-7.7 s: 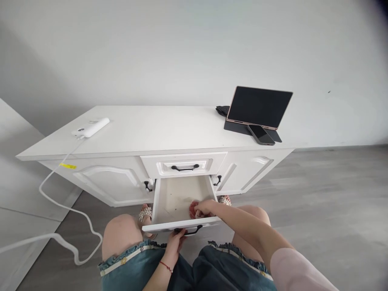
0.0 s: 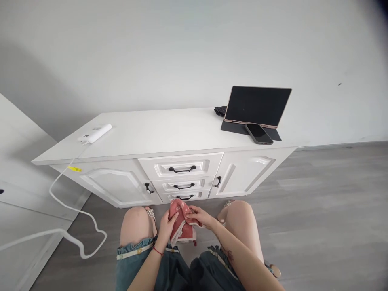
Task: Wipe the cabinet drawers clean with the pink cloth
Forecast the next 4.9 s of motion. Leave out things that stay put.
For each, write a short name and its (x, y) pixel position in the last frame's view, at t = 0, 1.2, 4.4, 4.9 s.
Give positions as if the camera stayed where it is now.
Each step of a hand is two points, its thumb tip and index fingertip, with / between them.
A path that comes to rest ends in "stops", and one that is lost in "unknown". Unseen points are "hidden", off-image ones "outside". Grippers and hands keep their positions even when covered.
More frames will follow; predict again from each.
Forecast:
pink patterned cloth: (181, 220) (194, 213) (214, 185) (208, 186)
left hand: (179, 213)/(176, 210) (175, 178)/(176, 177) unknown
right hand: (186, 216)/(184, 210) (194, 206)/(194, 202) (219, 185)/(220, 175) (215, 186)/(213, 176)

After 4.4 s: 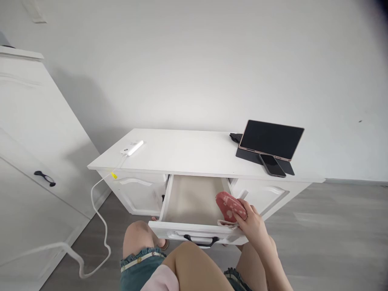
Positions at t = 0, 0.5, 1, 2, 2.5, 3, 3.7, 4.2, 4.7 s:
pink patterned cloth: (230, 208) (224, 208) (209, 199) (179, 218) (178, 184) (187, 206) (200, 202) (209, 199) (218, 218)
right hand: (235, 209)/(236, 200) (231, 209)/(229, 199) (218, 199)/(210, 188) (186, 225)/(175, 217) (183, 185)/(178, 182) (191, 211)/(183, 203) unknown

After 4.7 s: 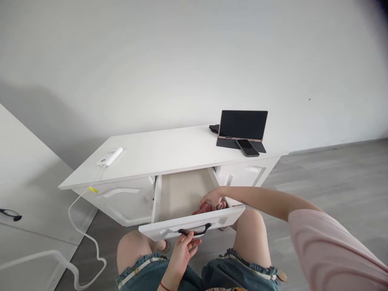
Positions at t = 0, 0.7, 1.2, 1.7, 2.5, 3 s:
pink patterned cloth: (208, 208) (216, 216) (149, 232) (203, 225) (178, 238) (162, 246)
right hand: (214, 210)/(200, 209) (228, 220)/(215, 209) (152, 245)/(140, 241) (202, 234)/(193, 233) unknown

